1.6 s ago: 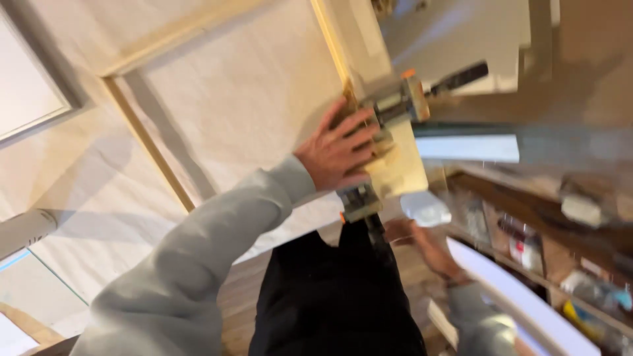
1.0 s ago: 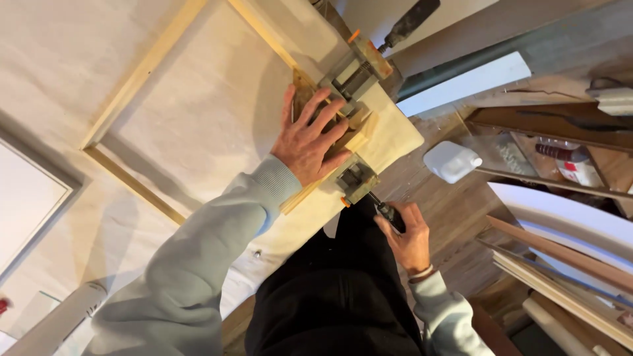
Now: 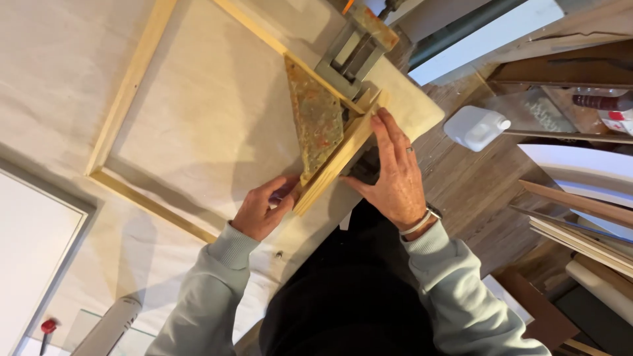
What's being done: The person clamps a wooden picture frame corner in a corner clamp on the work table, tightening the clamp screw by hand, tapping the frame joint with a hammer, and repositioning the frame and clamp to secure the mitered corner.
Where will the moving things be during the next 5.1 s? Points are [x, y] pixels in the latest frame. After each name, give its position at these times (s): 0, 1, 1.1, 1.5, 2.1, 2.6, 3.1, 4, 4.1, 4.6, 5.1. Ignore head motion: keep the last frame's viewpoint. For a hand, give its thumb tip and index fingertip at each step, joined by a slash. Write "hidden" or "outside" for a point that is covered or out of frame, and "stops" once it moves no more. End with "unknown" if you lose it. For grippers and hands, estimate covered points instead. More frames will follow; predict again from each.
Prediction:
short wooden spacer strip: [341, 155] [326, 168] [326, 167] [327, 168] [328, 167] [330, 165] [335, 162] [344, 158] [344, 158] [340, 163] [336, 169]
left hand: [292, 194]/[294, 176] [292, 188]/[300, 170] [292, 187]/[300, 170] [292, 188]/[301, 171] [294, 186]/[302, 169] [294, 187]/[302, 170] [294, 192]/[299, 178] [294, 198]/[298, 191] [293, 198]/[297, 190] [294, 196]/[299, 185] [291, 198]/[295, 185]
right hand: [344, 181]/[376, 114] [345, 174]/[355, 138] [345, 174]/[355, 138] [345, 179]/[355, 141] [346, 177]/[357, 142] [337, 181]/[366, 137] [345, 157]/[381, 115] [353, 158]/[389, 100] [354, 157]/[389, 101] [352, 153]/[381, 108] [378, 118]/[393, 102]

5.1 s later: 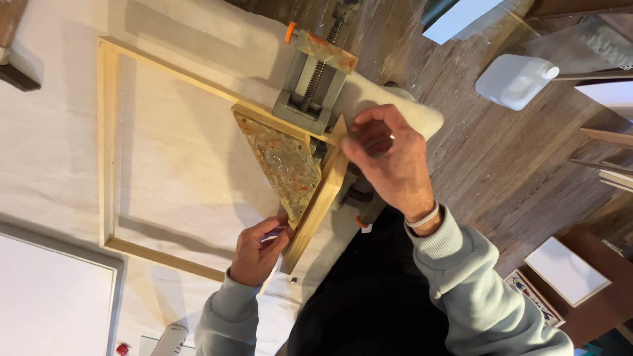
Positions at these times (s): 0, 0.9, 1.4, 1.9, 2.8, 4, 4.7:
short wooden spacer strip: [319, 201] [302, 183] [304, 175] [309, 174] [298, 175] [305, 170] [305, 173]
black clamp screw handle: [442, 218] [442, 218] [442, 218] [442, 218] [442, 218] [442, 218] [417, 192]
left hand: [287, 233]/[289, 217] [280, 202]/[280, 188] [278, 197]/[280, 184] [279, 195]/[280, 182] [275, 194]/[277, 181] [274, 196]/[275, 181] [273, 203]/[276, 184]
right hand: [348, 142]/[361, 121] [321, 116]/[326, 110] [321, 111]/[328, 107] [342, 113]/[352, 107] [318, 108]/[328, 100] [386, 146]/[399, 138] [403, 201]/[407, 177]

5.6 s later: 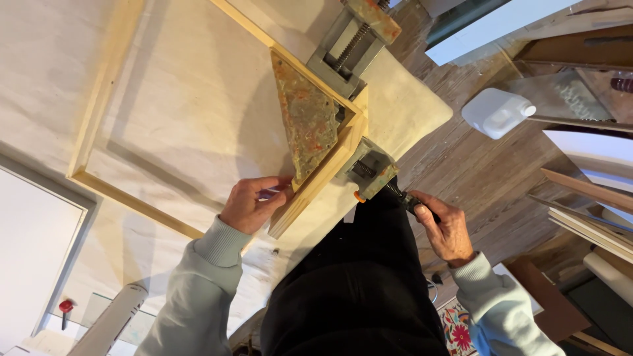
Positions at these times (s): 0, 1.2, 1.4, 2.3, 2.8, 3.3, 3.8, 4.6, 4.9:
short wooden spacer strip: [321, 172] [320, 174] [318, 172] [315, 176] [308, 178] stops
black clamp screw handle: [420, 208] [407, 196] [411, 200] [404, 201] [409, 230] [415, 203] [420, 189] [380, 239] [380, 239]
black clamp screw handle: hidden hidden hidden outside outside outside outside [375, 43] [371, 26]
left hand: [286, 193]/[291, 177] [286, 198]/[288, 184] [283, 201]/[286, 187] [281, 196]/[284, 183] [378, 246]/[367, 234] [435, 187]/[436, 206] [430, 175]/[435, 185] [273, 240]/[259, 240] [277, 248]/[271, 247]
right hand: [418, 205]/[414, 192] [393, 193]/[413, 195] [400, 195]/[418, 194] [390, 205]/[402, 200] [432, 73]/[405, 2] [402, 33]/outside [416, 12]/outside [341, 139]/[330, 124] [309, 283]/[300, 280]

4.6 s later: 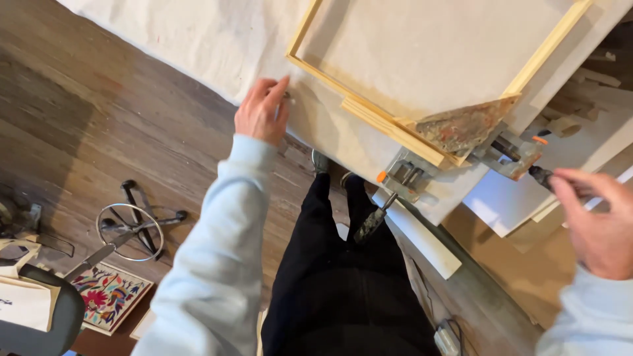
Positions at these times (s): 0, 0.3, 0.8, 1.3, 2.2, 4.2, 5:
small stack of metal V-nails: [286, 96] [282, 114] [285, 163] [291, 159] [288, 89] [283, 87] [283, 87]
single metal V-nail: hidden hidden hidden [295, 162] [336, 152] [468, 148] [468, 155]
left hand: [284, 102]/[286, 83] [290, 113]/[289, 105] [291, 177]/[297, 149] [292, 169]/[300, 149] [287, 94]/[287, 88] [457, 159]/[463, 153] [458, 163]/[462, 160]
right hand: [542, 188]/[551, 178] [360, 190]/[363, 180] [300, 171]/[291, 158] [303, 168]/[297, 157] [348, 155]/[341, 154] unknown

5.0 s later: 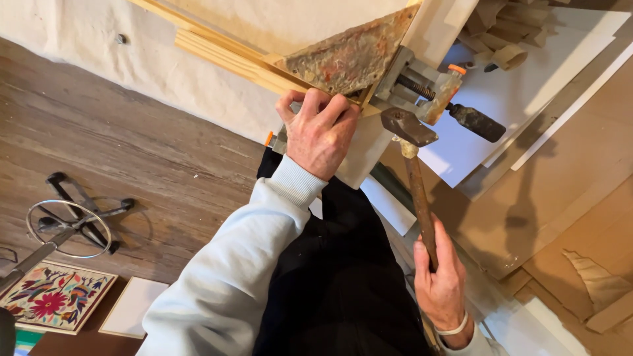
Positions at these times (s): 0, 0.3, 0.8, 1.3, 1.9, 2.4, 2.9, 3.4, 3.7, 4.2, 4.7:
wooden-handled hammer: [415, 173] [396, 175] [397, 173] [404, 174] [395, 175] [394, 173] [418, 189] [426, 197] [435, 191] [437, 207] [420, 169]
left hand: [353, 117]/[354, 114] [352, 116]/[352, 114] [350, 120]/[350, 112] [351, 121]/[351, 112] [353, 120]/[354, 111] [352, 122]/[354, 113] [350, 128]/[362, 45] [346, 119]/[358, 46] [339, 115]/[358, 45] [342, 111]/[355, 43] [336, 112]/[355, 42]
right hand: [419, 243]/[434, 215] [407, 240]/[421, 210] [406, 238]/[420, 210] [406, 238]/[423, 214] [404, 241]/[420, 214] [404, 240]/[420, 215] [415, 254]/[430, 230] [406, 250]/[418, 226] [409, 245]/[417, 225] [414, 249]/[424, 231] [406, 236]/[418, 219]

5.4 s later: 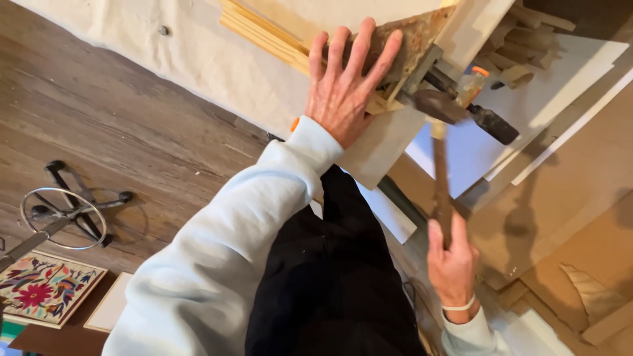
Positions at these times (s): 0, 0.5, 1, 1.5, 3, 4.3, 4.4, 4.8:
black clamp screw handle: hidden hidden [304, 157] [299, 177] [288, 189] hidden hidden hidden
black clamp screw handle: [494, 126] [494, 126] [494, 126] [482, 112] [509, 112] stops
wooden-handled hammer: [440, 160] outside outside outside stops
left hand: [362, 97]/[394, 29] [365, 122]/[384, 87] [374, 111]/[389, 79] [318, 166]/[299, 178] [275, 177]/[302, 188] [329, 142]/[283, 106] [365, 112]/[313, 55] [386, 86]/outside
right hand: [428, 220]/[441, 202] outside outside [472, 128]/[481, 139] [502, 124]/[507, 105] [489, 128]/[529, 89] [488, 131]/[528, 91] [497, 123]/[534, 86]

